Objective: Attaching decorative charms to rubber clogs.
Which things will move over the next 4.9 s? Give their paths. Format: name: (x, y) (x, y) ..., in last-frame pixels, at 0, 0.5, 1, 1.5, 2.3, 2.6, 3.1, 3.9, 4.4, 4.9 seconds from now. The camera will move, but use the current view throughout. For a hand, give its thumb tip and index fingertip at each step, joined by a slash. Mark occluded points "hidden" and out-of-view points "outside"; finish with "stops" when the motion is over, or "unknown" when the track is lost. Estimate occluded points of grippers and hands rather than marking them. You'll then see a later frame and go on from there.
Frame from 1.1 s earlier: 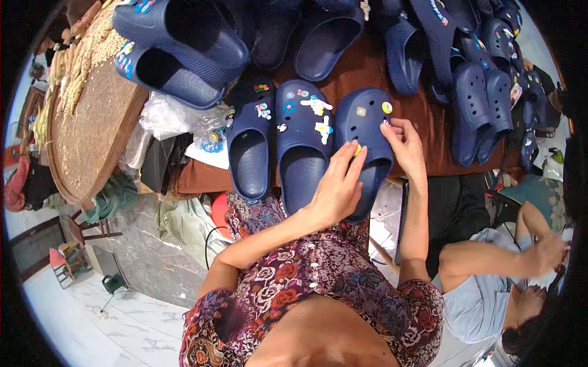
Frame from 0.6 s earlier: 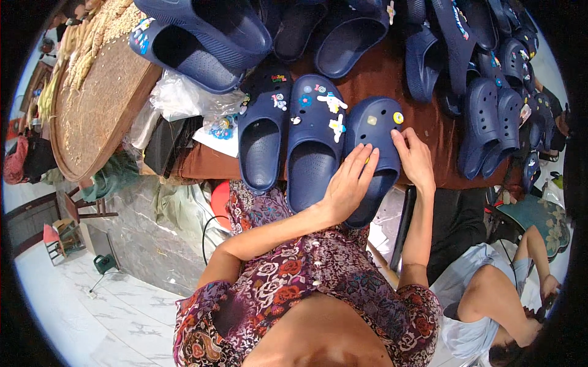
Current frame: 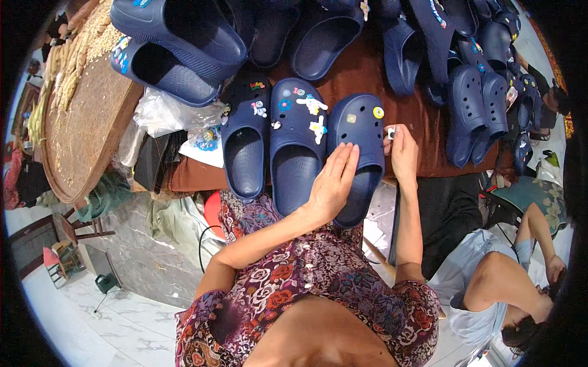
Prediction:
small white and pink charm: (390, 133) (385, 93) (384, 132) hidden hidden hidden hidden hidden hidden hidden
left hand: (343, 175)/(354, 146) (334, 190)/(347, 165) (336, 186)/(348, 163) (344, 182)/(358, 157) (344, 175)/(357, 146) (343, 173)/(355, 144) (343, 171)/(356, 143) (343, 173)/(358, 147) stops
right hand: (396, 126)/(386, 132) (385, 99)/(382, 95) (391, 120)/(391, 113) (347, 122)/(362, 90) (351, 112)/(358, 94) (348, 112)/(349, 105) (350, 106)/(354, 102) (380, 103)/(381, 91) (379, 104)/(382, 93) (378, 115)/(386, 113)

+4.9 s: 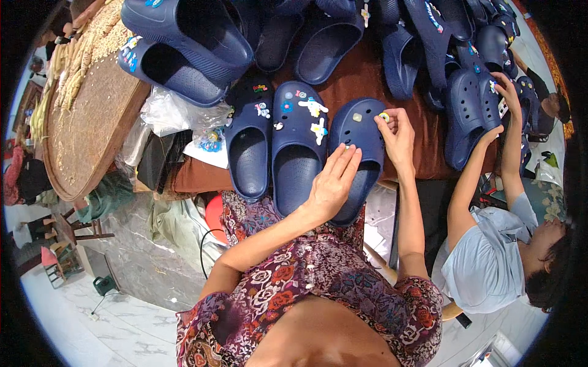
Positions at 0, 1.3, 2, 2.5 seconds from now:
round yellow charm: (384, 117) (391, 127) (391, 127) hidden
round yellow charm: hidden (348, 152) (367, 136) (379, 126)
left hand: (344, 176)/(359, 150) (340, 192)/(351, 172) (339, 186)/(345, 173) (337, 186)/(345, 173)
right hand: (377, 118)/(385, 116) (347, 157)/(359, 142) (346, 146)/(356, 143) (380, 119)/(372, 122)

